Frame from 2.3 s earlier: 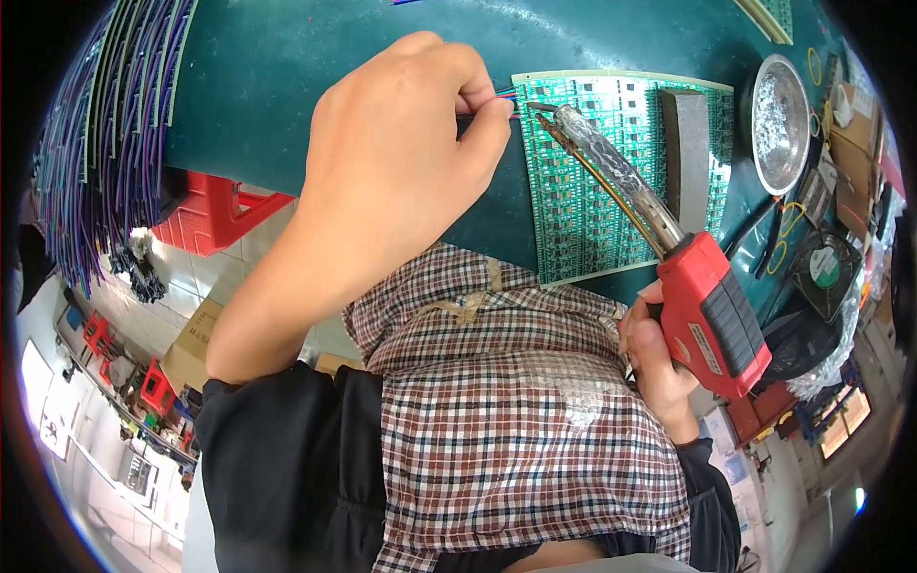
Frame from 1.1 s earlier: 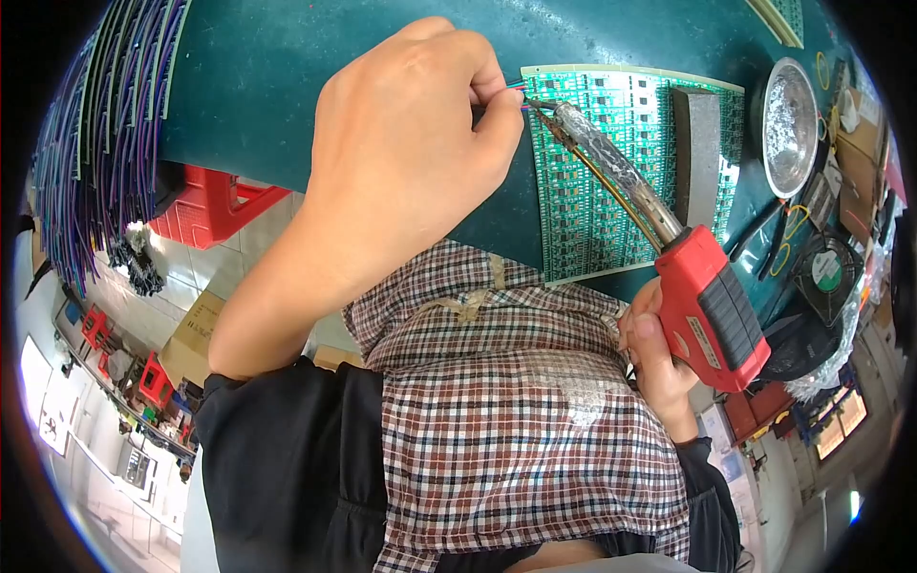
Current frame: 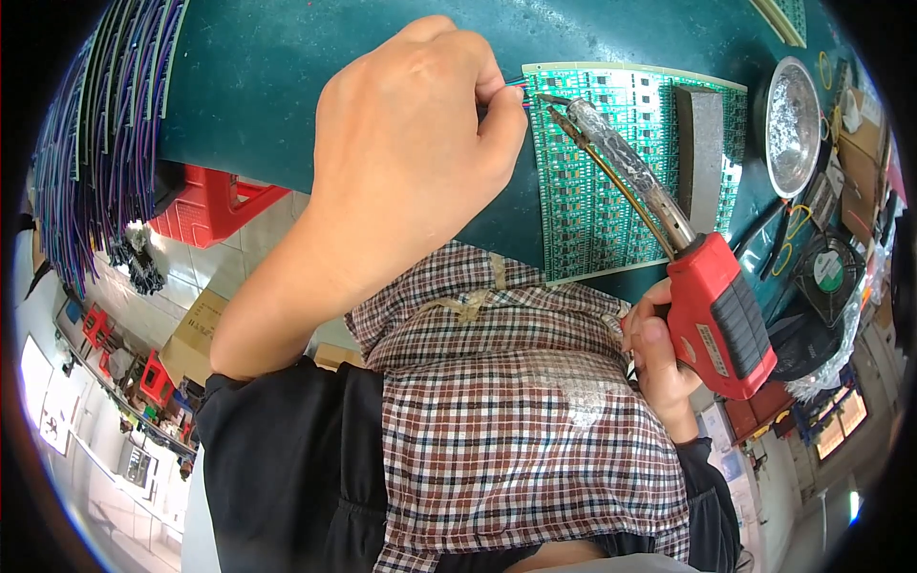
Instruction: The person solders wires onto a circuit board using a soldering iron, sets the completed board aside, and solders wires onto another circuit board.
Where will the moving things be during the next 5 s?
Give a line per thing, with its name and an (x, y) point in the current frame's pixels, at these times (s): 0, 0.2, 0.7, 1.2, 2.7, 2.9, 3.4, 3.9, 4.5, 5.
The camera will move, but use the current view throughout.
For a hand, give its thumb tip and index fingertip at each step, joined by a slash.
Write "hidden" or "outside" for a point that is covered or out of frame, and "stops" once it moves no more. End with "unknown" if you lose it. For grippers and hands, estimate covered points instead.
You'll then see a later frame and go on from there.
red soldering gun: (698, 278) (695, 279) (697, 280) (688, 277) (719, 288) (719, 291) (699, 289) (687, 280) stops
left hand: (501, 88)/(469, 99) (499, 89)/(467, 100) (500, 90)/(469, 102) (500, 90)/(469, 102) outside outside (497, 111)/(470, 113) (499, 107)/(472, 113) stops
right hand: (632, 320)/(645, 307) (632, 320)/(643, 307) (632, 323)/(647, 308) (628, 322)/(642, 312) (655, 327)/(665, 318) (653, 330)/(662, 320) (634, 331)/(648, 308) (629, 322)/(640, 305) (631, 325)/(643, 312) (630, 322)/(646, 311)

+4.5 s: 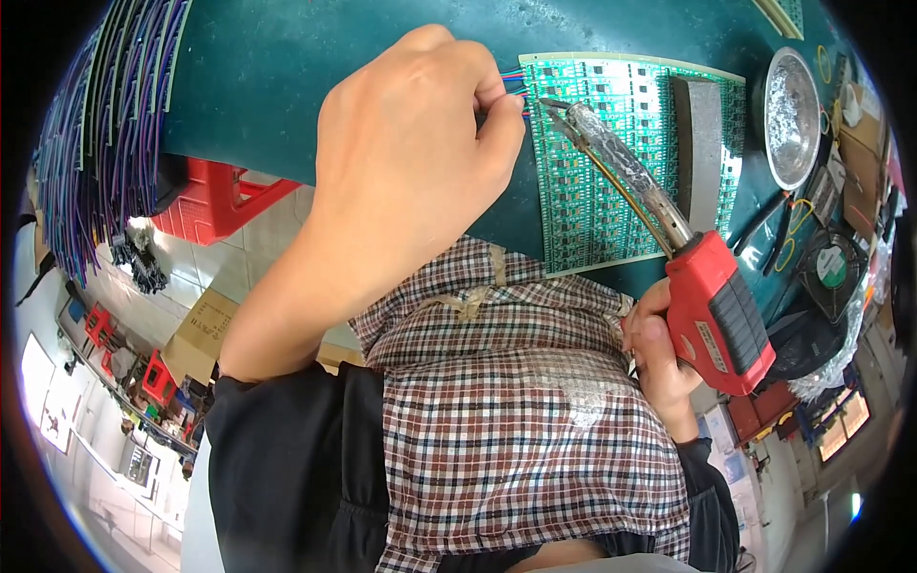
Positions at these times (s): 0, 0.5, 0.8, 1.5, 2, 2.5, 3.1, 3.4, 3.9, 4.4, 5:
red soldering gun: (696, 275) (691, 277) (690, 275) (689, 275) (691, 279) (702, 282) (710, 286) (710, 291) (701, 290) (682, 281) (685, 281)
left hand: (498, 97)/(471, 106) (502, 98)/(471, 106) (500, 98)/(470, 106) (501, 96)/(468, 106) (500, 96)/(469, 107) (500, 101)/(470, 109) outside outside (497, 113)/(477, 109) (505, 117)/(472, 121) (503, 116)/(470, 121)

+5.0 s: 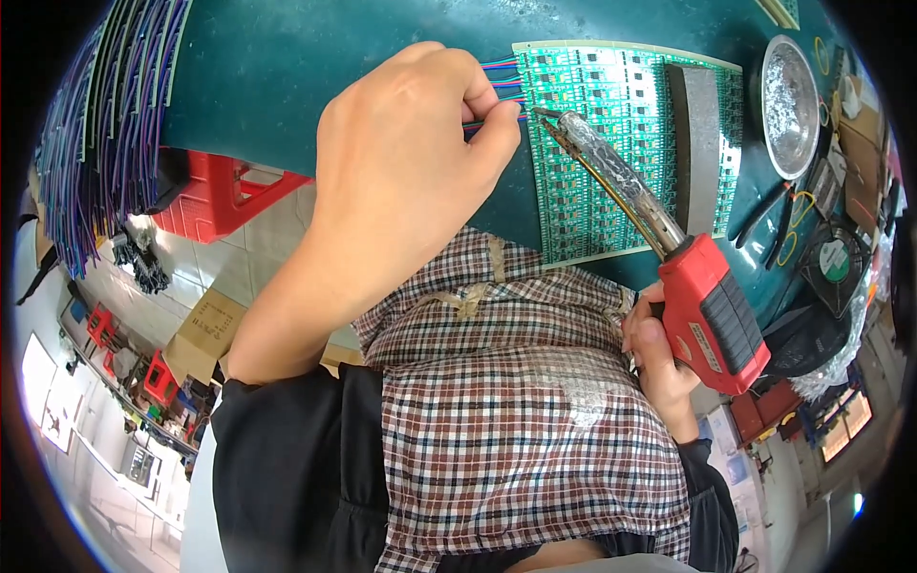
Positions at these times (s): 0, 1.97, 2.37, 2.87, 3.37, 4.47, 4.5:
red soldering gun: (688, 276) (687, 283) (697, 285) (705, 290) (702, 285) (687, 289) (687, 289)
multicolored ribbon wire: hidden hidden hidden hidden (510, 17) (528, 134) (529, 135)

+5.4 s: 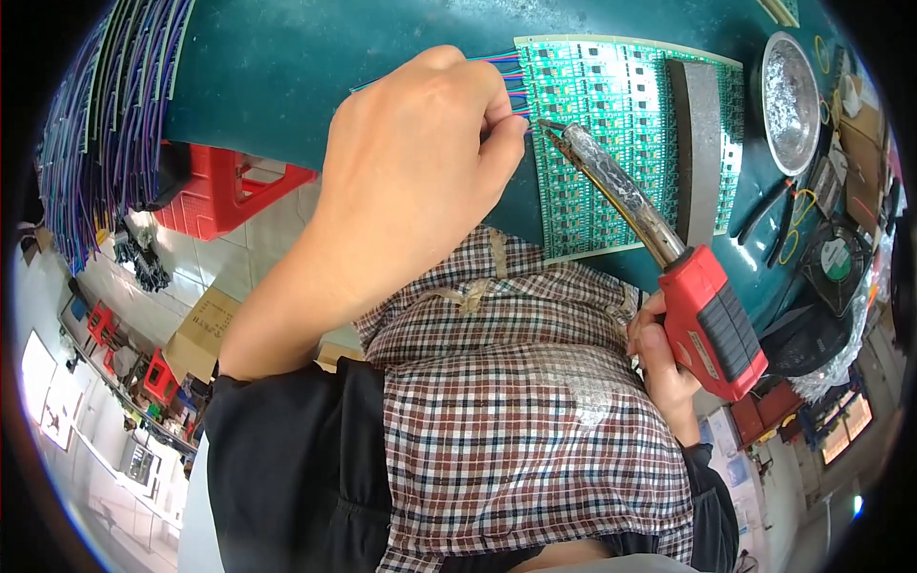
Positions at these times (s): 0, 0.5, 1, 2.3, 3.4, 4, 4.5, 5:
small bunch of ribbon wires: hidden hidden hidden hidden hidden (522, 4) (522, 16) (449, 27)
left hand: (504, 122)/(474, 126) (507, 119)/(475, 121) (513, 121)/(478, 121) (510, 119)/(477, 127) (504, 58)/(482, 49) (495, 7)/outside (488, 31)/(467, 25) (505, 139)/(477, 144)

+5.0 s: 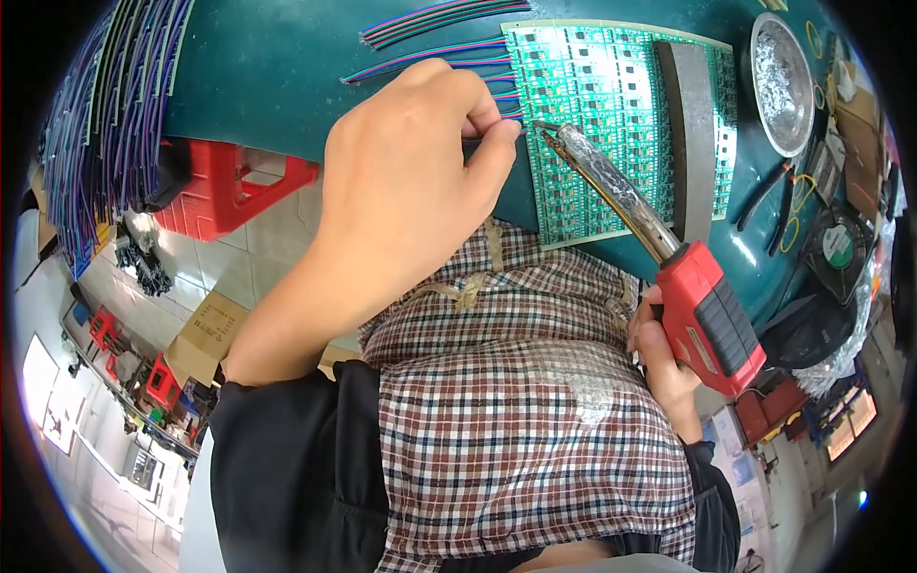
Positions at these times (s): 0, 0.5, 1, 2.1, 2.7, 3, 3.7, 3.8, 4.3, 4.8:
multicolored ribbon wire: hidden hidden hidden hidden hidden hidden hidden hidden (492, 14) (525, 115)
small bunch of ribbon wires: (441, 16) (441, 16) (441, 16) (441, 16) (441, 16) (441, 16) (505, 5) (495, 12) (403, 28) (403, 28)
left hand: (496, 126)/(468, 132) (497, 123)/(468, 135) (497, 121)/(468, 133) (497, 122)/(472, 130) (497, 124)/(472, 130) (496, 124)/(472, 130) outside outside (453, 3)/outside (501, 121)/(478, 118)
right hand: (630, 325)/(638, 296) (634, 316)/(638, 306) (633, 320)/(639, 309) (631, 322)/(639, 321) (631, 324)/(641, 317) (638, 325)/(645, 318) (643, 326)/(651, 304) stops

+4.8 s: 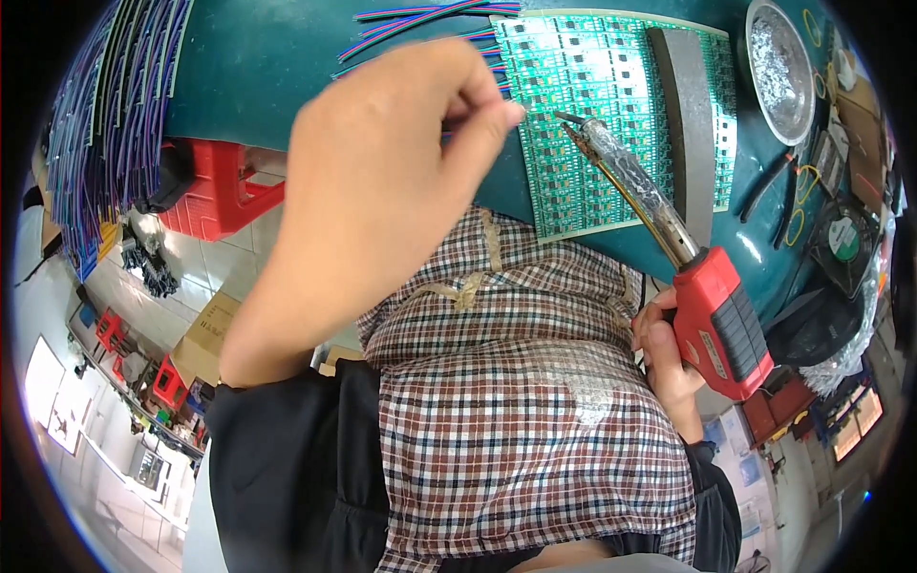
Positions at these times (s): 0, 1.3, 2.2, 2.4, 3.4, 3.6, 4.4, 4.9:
red soldering gun: (699, 284) (681, 285) (678, 281) (689, 285) (679, 287) (676, 284) (688, 285) (691, 286)
multicolored ribbon wire: (519, 109) (516, 140) (515, 140) (514, 141) (516, 139) (516, 140) (493, 142) (493, 142)
left hand: (495, 115)/(472, 113) (494, 130)/(465, 143) (494, 129)/(464, 145) (495, 129)/(463, 146) (494, 133)/(467, 144) (496, 133)/(469, 144) (471, 83)/(449, 81) (438, 5)/(424, 1)
right hand: (643, 322)/(653, 298) (633, 326)/(639, 313) (633, 326)/(640, 320) (636, 326)/(642, 322) (634, 327)/(640, 314) (632, 325)/(639, 320) (635, 325)/(644, 295) (632, 329)/(645, 289)

